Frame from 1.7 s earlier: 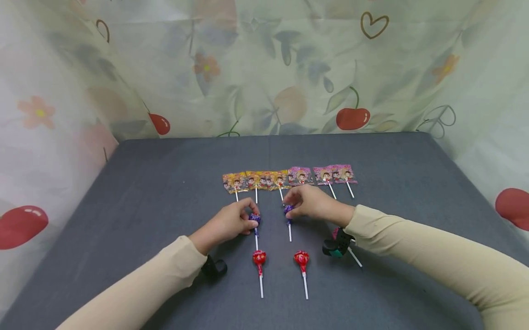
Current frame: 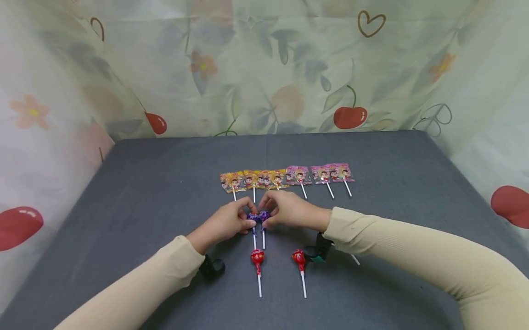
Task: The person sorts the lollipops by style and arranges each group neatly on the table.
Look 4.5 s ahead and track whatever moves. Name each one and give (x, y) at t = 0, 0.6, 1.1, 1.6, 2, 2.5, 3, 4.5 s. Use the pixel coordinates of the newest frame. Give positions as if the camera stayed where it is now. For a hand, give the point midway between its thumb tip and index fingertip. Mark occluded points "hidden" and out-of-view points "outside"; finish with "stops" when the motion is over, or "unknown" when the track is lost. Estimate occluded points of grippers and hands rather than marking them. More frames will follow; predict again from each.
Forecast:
round pink lollipop: (354, 258) (354, 258) (354, 258) (338, 240) (312, 212) (280, 214) (276, 219) (276, 218)
right hand: (263, 215) (310, 198) (333, 214) (331, 232) (308, 207) (276, 207) (272, 215) (279, 205)

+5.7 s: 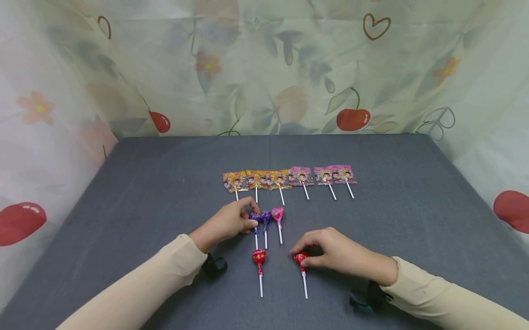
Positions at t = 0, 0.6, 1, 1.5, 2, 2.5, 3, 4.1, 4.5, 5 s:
round red lollipop: (302, 264) (301, 218) (293, 215) (291, 220) stops
round red lollipop: (260, 264) (260, 264) (260, 264) (260, 264) (260, 264) (260, 264) (259, 264) (302, 208) (307, 218) (304, 219)
right hand: (294, 255) (296, 211) (289, 207) (285, 210) (285, 209) (257, 243) (253, 257) (300, 203) (301, 210) (298, 211)

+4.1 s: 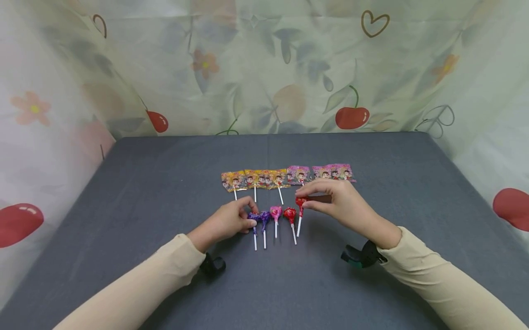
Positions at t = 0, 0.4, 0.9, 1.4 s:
round red lollipop: (301, 207) (306, 217) (303, 219) hidden

